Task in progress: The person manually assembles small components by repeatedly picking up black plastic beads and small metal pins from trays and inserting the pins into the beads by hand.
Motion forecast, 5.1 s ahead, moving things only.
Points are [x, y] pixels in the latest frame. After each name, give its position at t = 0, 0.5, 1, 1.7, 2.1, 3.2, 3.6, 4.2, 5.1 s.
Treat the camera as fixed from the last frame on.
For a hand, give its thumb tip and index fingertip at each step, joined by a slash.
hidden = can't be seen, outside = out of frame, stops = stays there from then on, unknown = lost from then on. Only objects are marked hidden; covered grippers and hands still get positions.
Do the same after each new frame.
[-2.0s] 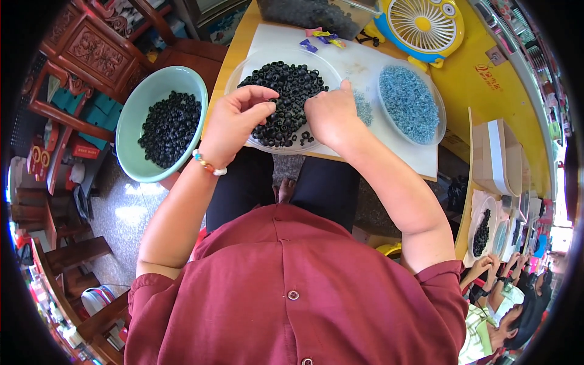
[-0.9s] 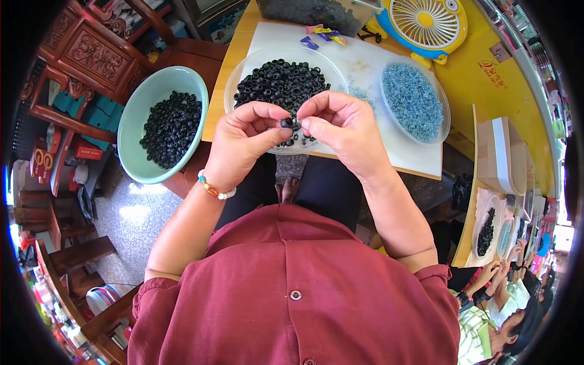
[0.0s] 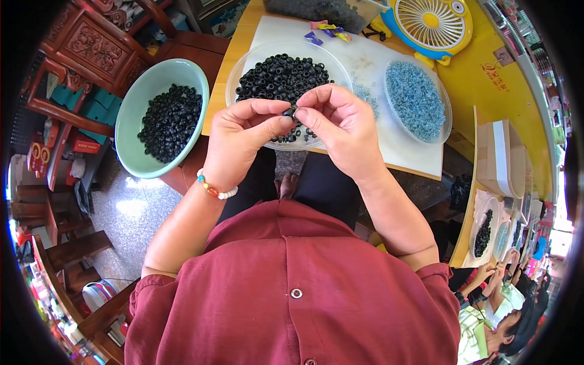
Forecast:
black plastic bead: [289, 113] [287, 115] [265, 112] [275, 121] [280, 125] [286, 134] [286, 138] [287, 149] hidden
small black ring insert: hidden hidden hidden [300, 110] [300, 113] [294, 133] hidden hidden hidden
left hand: [286, 121]/[287, 105] [279, 119]/[285, 103] [255, 115]/[262, 100] [266, 124]/[272, 109] [269, 127]/[277, 111] [277, 135]/[283, 119] [285, 148]/[287, 125] [288, 158]/[291, 139] [259, 134]/[260, 130]
right hand: [305, 109]/[305, 103] [302, 109]/[295, 104] [309, 131]/[307, 129] [309, 110]/[300, 102] [308, 113]/[299, 106] [306, 130]/[299, 123] [306, 135]/[299, 129] [300, 142]/[292, 146] [298, 137]/[300, 136]

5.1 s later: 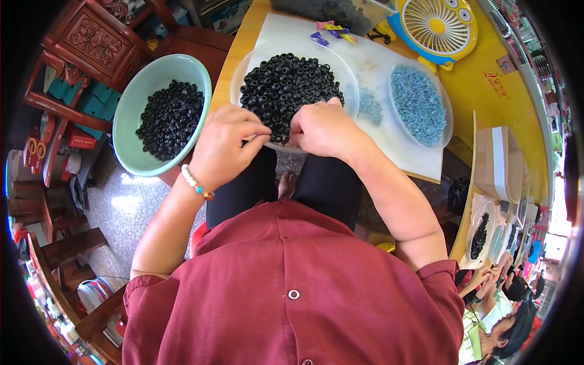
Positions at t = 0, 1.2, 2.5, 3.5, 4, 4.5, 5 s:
black plastic bead: hidden [272, 122] [281, 134] [276, 121] [274, 128] stops
left hand: [264, 134]/[265, 130] [264, 123]/[277, 109] [269, 130]/[285, 125] [263, 119]/[278, 112] [265, 125]/[279, 117] stops
right hand: [301, 138]/[303, 136] [310, 116]/[306, 111] [301, 141]/[300, 133] [303, 116]/[302, 114] [319, 128]/[320, 132] [326, 124]/[328, 125] [324, 128]/[326, 132]

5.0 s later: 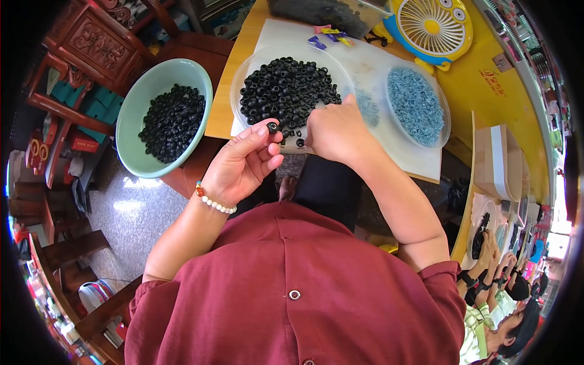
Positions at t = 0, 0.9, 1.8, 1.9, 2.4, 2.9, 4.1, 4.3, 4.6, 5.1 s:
black plastic bead: [272, 128] [285, 134] [287, 142] [288, 143] [291, 148] [290, 139] [294, 149] stops
small black ring insert: hidden [302, 129] hidden hidden hidden hidden [301, 145] stops
left hand: [263, 127]/[276, 120] [273, 134]/[287, 125] [279, 142]/[290, 131] [280, 141]/[288, 129] [286, 148]/[293, 135] [285, 140]/[290, 126] [285, 153]/[292, 137] stops
right hand: [322, 130]/[324, 134] [312, 117]/[303, 118] [302, 132]/[298, 140] [303, 133]/[295, 142] [309, 135]/[299, 144] [312, 123]/[294, 136] [314, 146]/[307, 139] [318, 139]/[311, 135] stops

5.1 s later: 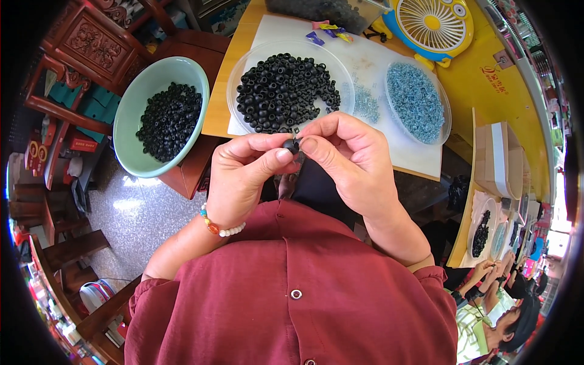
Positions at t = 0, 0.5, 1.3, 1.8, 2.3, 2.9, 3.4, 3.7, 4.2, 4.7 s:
black plastic bead: [291, 146] [291, 147] [288, 149] [228, 111] hidden hidden hidden hidden hidden hidden
black plastic bead: hidden hidden hidden hidden hidden hidden [303, 138] [294, 138] [297, 150] [297, 148]
small translucent blue pin: hidden hidden hidden hidden hidden hidden [329, 136] [315, 143] [301, 150] hidden
left hand: [285, 151]/[289, 134] [284, 153]/[290, 135] [281, 149]/[291, 135] [223, 115]/[229, 103] [185, 116]/[184, 105] [299, 135]/[298, 129] [297, 143]/[305, 125] [286, 137]/[300, 122] [286, 147]/[294, 135] [291, 149]/[297, 137]
right hand: [313, 135]/[308, 135] [313, 138]/[301, 141] [308, 144]/[293, 149] [314, 144]/[309, 140] [366, 120]/[368, 113] [370, 117]/[370, 113] [344, 134]/[337, 126] [326, 145]/[321, 137] [311, 155]/[309, 143] [311, 149]/[309, 135]

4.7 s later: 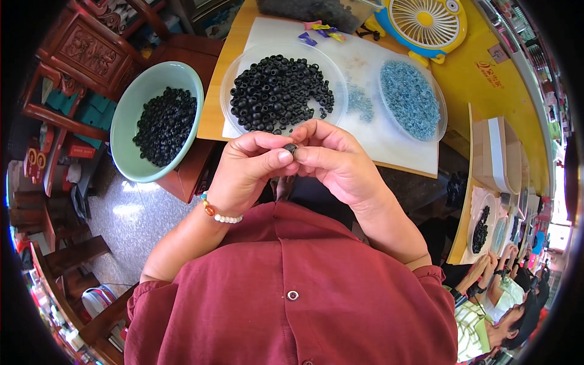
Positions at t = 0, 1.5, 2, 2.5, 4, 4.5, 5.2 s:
right hand: [303, 150]/[301, 137] [301, 126]/[295, 120] [291, 132]/[287, 130] [289, 132]/[286, 138] [368, 117]/[367, 112] [364, 119]/[361, 115] [347, 115]/[344, 110]

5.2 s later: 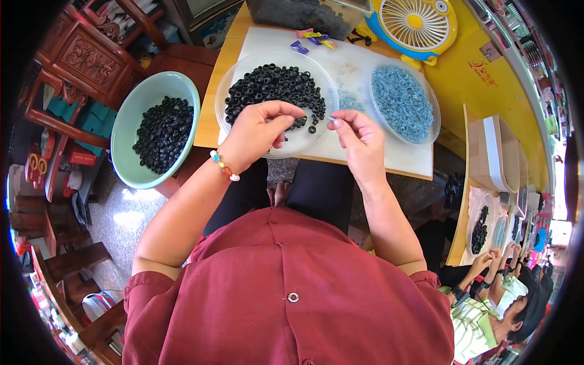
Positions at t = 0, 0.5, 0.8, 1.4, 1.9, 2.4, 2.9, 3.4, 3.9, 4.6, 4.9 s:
small translucent blue pin: [331, 119] [301, 118] [302, 119] [308, 118] [299, 129] [278, 127] [284, 125] [291, 126] [289, 125] [287, 125] hidden
left hand: [291, 117]/[299, 112] [299, 113]/[300, 129] [298, 112]/[300, 127] [293, 133]/[295, 125] [273, 131]/[282, 114] [273, 128]/[273, 118] [273, 121]/[274, 121] [276, 126]/[275, 124] [279, 130]/[279, 122] [270, 128]/[279, 121] [269, 131]/[281, 129]
right hand: [340, 121]/[336, 116] [313, 120]/[309, 116] [310, 121]/[306, 119] [316, 121]/[317, 115] [306, 132]/[306, 124] [293, 128]/[293, 123] [293, 127]/[295, 123] [298, 125]/[301, 122] [291, 126]/[292, 120] [300, 121]/[297, 118] [290, 133]/[289, 130]

